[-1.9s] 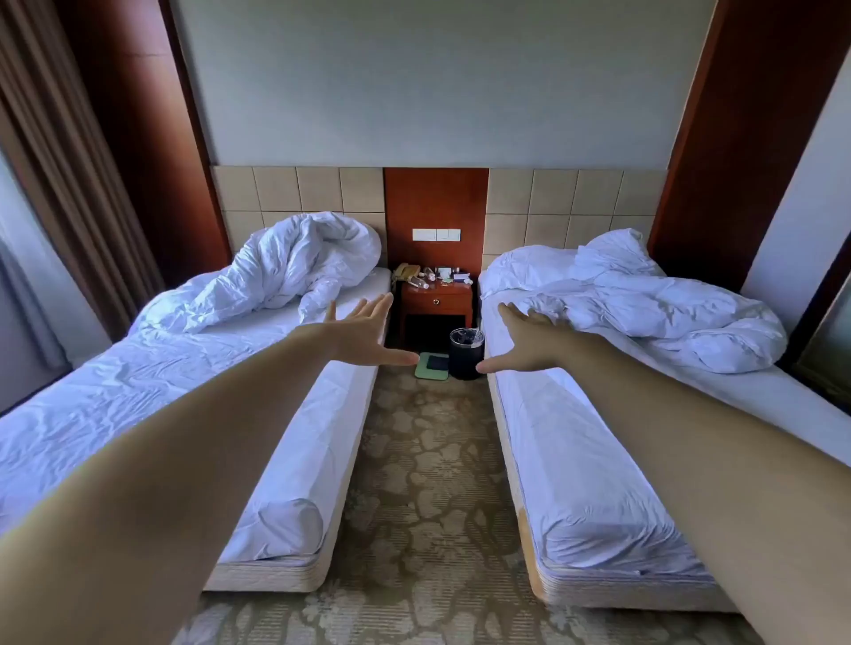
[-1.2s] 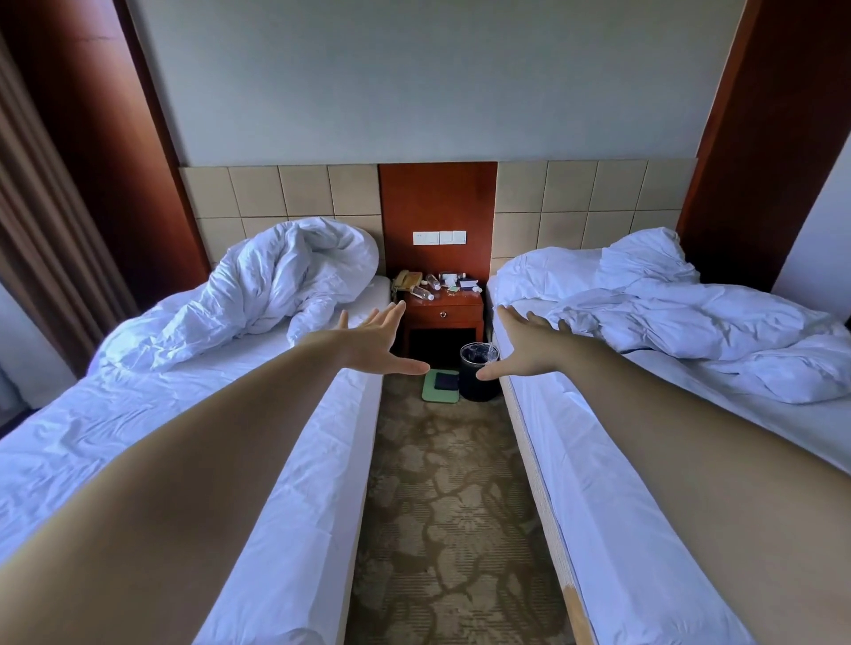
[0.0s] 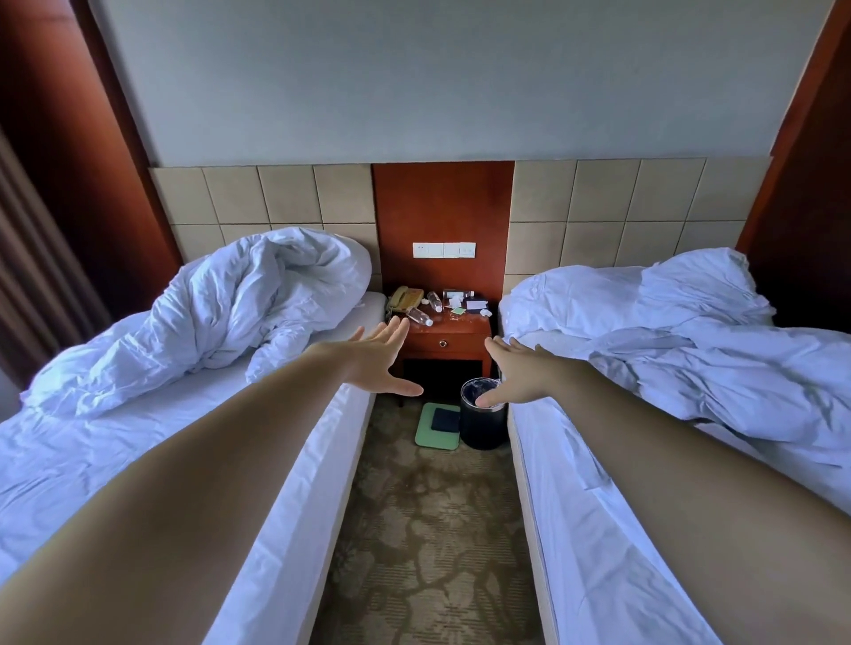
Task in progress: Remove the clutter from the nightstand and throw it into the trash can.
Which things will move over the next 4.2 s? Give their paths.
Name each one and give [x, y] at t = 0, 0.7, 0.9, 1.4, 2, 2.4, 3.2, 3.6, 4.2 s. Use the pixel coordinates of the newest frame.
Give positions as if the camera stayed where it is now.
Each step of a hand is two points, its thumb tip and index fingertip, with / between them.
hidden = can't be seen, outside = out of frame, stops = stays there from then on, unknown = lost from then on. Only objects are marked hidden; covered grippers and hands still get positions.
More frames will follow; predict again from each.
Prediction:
left hand: [424, 389]/[407, 318] [425, 311]/[419, 278] [427, 307]/[419, 274] [444, 276]/[436, 255] [443, 270]/[437, 257] [426, 257]/[426, 244] [434, 279]/[436, 270] [446, 312]/[449, 303] [453, 327]/[453, 320]
right hand: [473, 400]/[486, 332] [472, 317]/[478, 279] [471, 309]/[475, 275] [476, 286]/[479, 262] [465, 280]/[469, 261] [448, 265]/[454, 248] [466, 275]/[467, 275] [468, 305]/[468, 303] [480, 315]/[483, 308]

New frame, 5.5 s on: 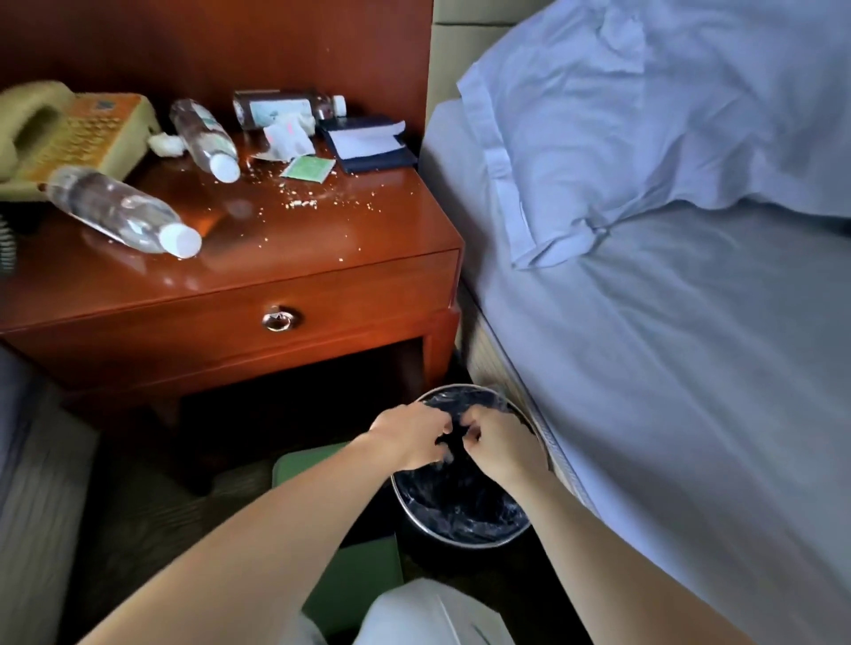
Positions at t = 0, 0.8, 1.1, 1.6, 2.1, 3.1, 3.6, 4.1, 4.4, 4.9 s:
small green packet: [308, 169] [306, 167] [299, 166] [314, 162] [488, 423] hidden hidden hidden hidden [422, 500]
white paper receipt: [286, 140] [286, 140] [286, 140] [286, 140] [286, 140] [286, 140] [261, 149] [286, 57] [269, 100] [434, 231]
left hand: [445, 450]/[451, 430] [286, 214]/[286, 199] [280, 212]/[285, 201] [291, 216]/[298, 208] [469, 422]/[477, 369] [287, 208]/[268, 180] [268, 196]/[272, 185] [269, 193]/[272, 183] [268, 189]/[263, 172] [356, 219]/[346, 182]
right hand: [469, 431]/[460, 420] [307, 159]/[327, 156] [287, 172]/[312, 155] [293, 171]/[311, 132] [470, 434]/[493, 416] [331, 146]/[325, 140] [251, 157]/[251, 146] [283, 56]/[293, 64] [259, 75]/[271, 93] [435, 211]/[434, 220]

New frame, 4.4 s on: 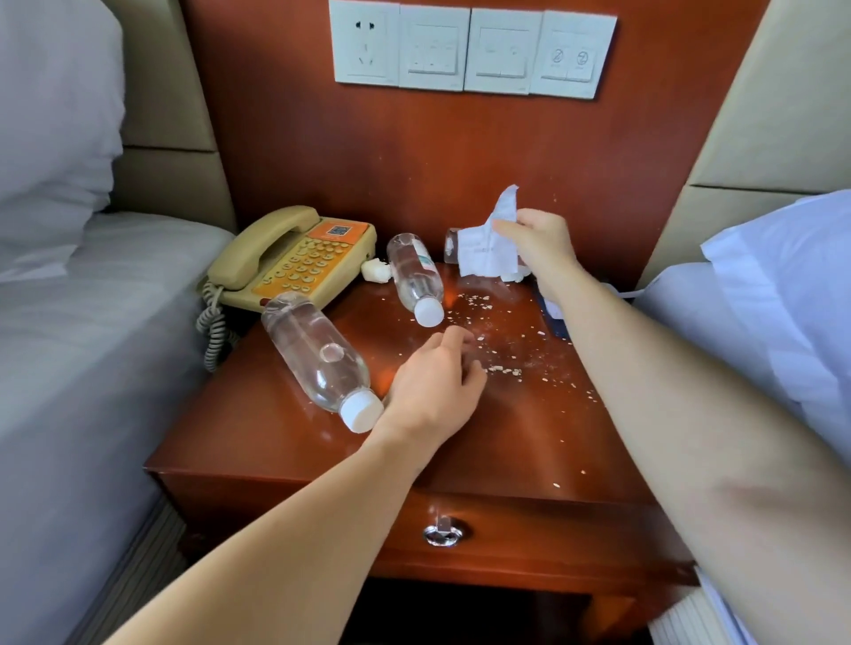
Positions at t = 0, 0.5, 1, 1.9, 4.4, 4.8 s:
white paper receipt: [489, 245] [734, 498] outside hidden hidden hidden
crumpled white tissue: [376, 271] [376, 271] [376, 271] [376, 271] [376, 271] [410, 265]
left hand: [475, 352]/[472, 329] [642, 484]/[631, 415] outside [500, 337]/[492, 317] unknown
right hand: [495, 226]/[498, 241] [793, 505]/[769, 506] outside [555, 286]/[546, 272] [393, 228]/[383, 215] [375, 277]/[371, 262]

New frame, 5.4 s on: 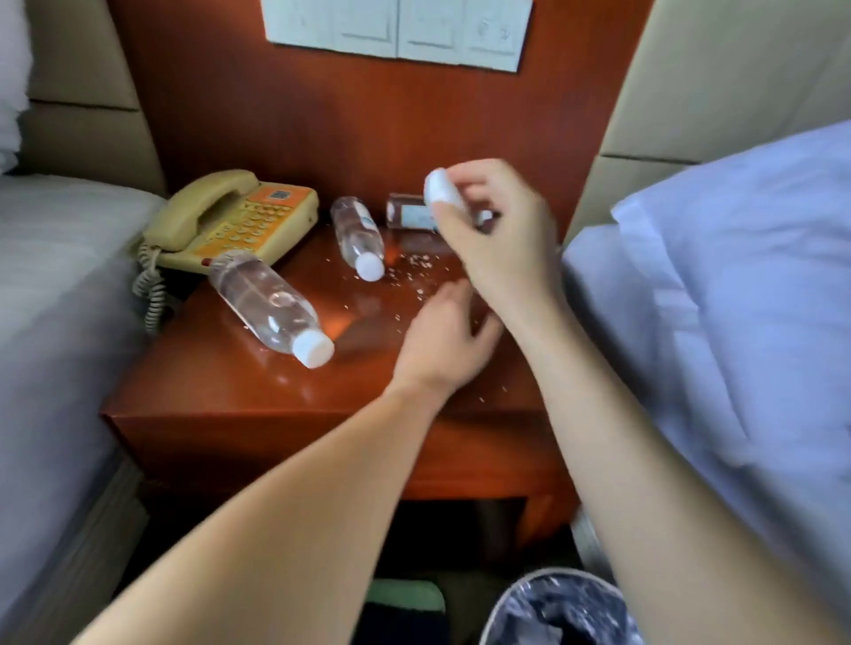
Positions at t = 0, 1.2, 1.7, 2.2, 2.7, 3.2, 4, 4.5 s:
left hand: [487, 312]/[482, 297] [521, 357]/[518, 333] [518, 359]/[516, 337] [494, 328]/[482, 306] [481, 328]/[484, 312] [482, 321]/[490, 305] [478, 319]/[494, 296] [220, 282]/[308, 256]
right hand: [444, 185]/[447, 181] outside outside [559, 390]/[545, 388] [511, 342]/[494, 322] [513, 336]/[501, 321] [516, 345]/[511, 324] [384, 264]/[390, 231]

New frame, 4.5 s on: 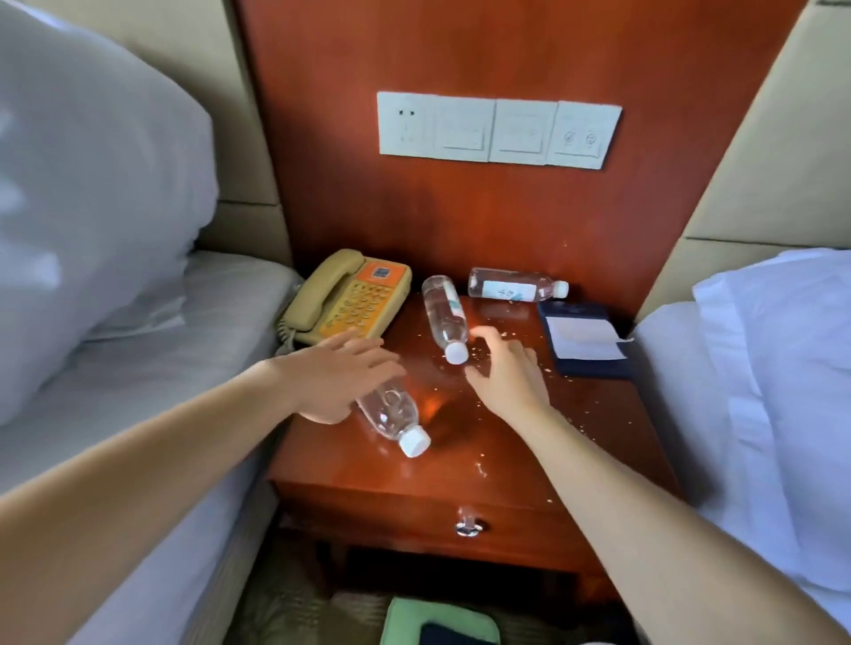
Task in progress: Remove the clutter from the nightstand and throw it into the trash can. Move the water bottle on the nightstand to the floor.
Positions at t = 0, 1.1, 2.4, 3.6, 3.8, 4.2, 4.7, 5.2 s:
clear plastic water bottle: [445, 317] [423, 372] [306, 629] [307, 620] stops
clear plastic water bottle: [387, 406] [387, 406] [387, 406] [387, 406] [387, 406] [387, 406] [386, 398] [291, 562]
left hand: [348, 389]/[410, 364] [420, 459]/[394, 358] [311, 627]/[309, 597] [314, 623]/[302, 566] [303, 586]/[308, 553] [354, 415]/[382, 358] [385, 417]/[392, 361] [312, 563]/[329, 512]
right hand: [468, 364]/[474, 332] [357, 319]/[397, 320] [301, 611]/[307, 595] [291, 618]/[295, 583] [288, 611]/[287, 590] [374, 428]/[426, 384] [363, 412]/[395, 407] [300, 502]/[296, 460]

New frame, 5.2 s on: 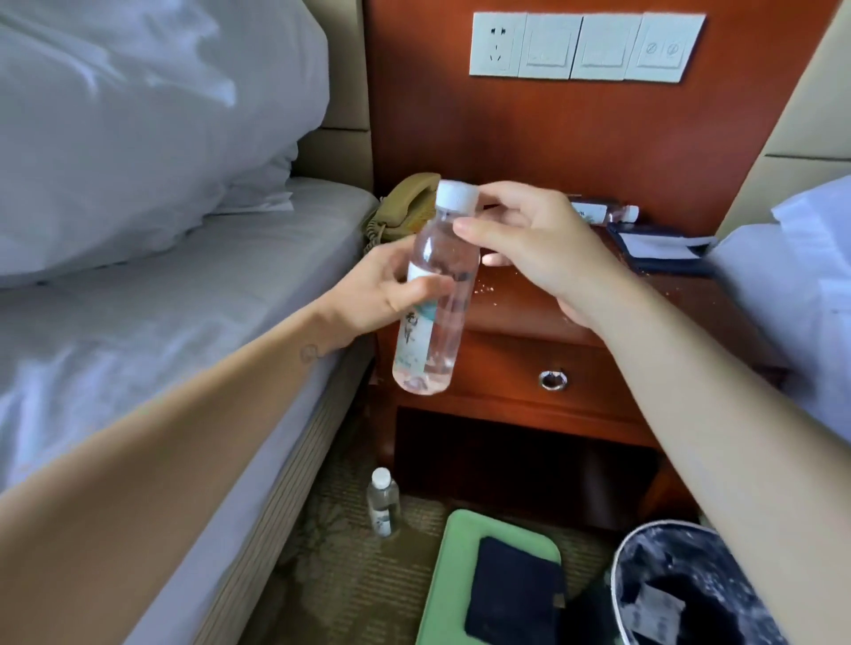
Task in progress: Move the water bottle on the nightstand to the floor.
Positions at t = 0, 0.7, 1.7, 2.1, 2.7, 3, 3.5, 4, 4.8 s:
clear plastic water bottle: [435, 293] [388, 550] [382, 535] [387, 531] [372, 532] stops
left hand: [458, 284]/[464, 265] [384, 588]/[386, 540] [375, 557]/[373, 529] [378, 549]/[379, 526] [374, 484]/[385, 455] [433, 307]/[438, 278] [549, 214]/[543, 194] [543, 245]/[518, 249] [525, 240]/[517, 248]
right hand: [452, 227]/[446, 202] [361, 540]/[388, 519] [367, 534]/[381, 524] [375, 527]/[384, 521] [379, 498]/[386, 486] [432, 337]/[441, 347] [606, 216]/[606, 210] [606, 219]/[613, 208] [579, 219]/[589, 193]

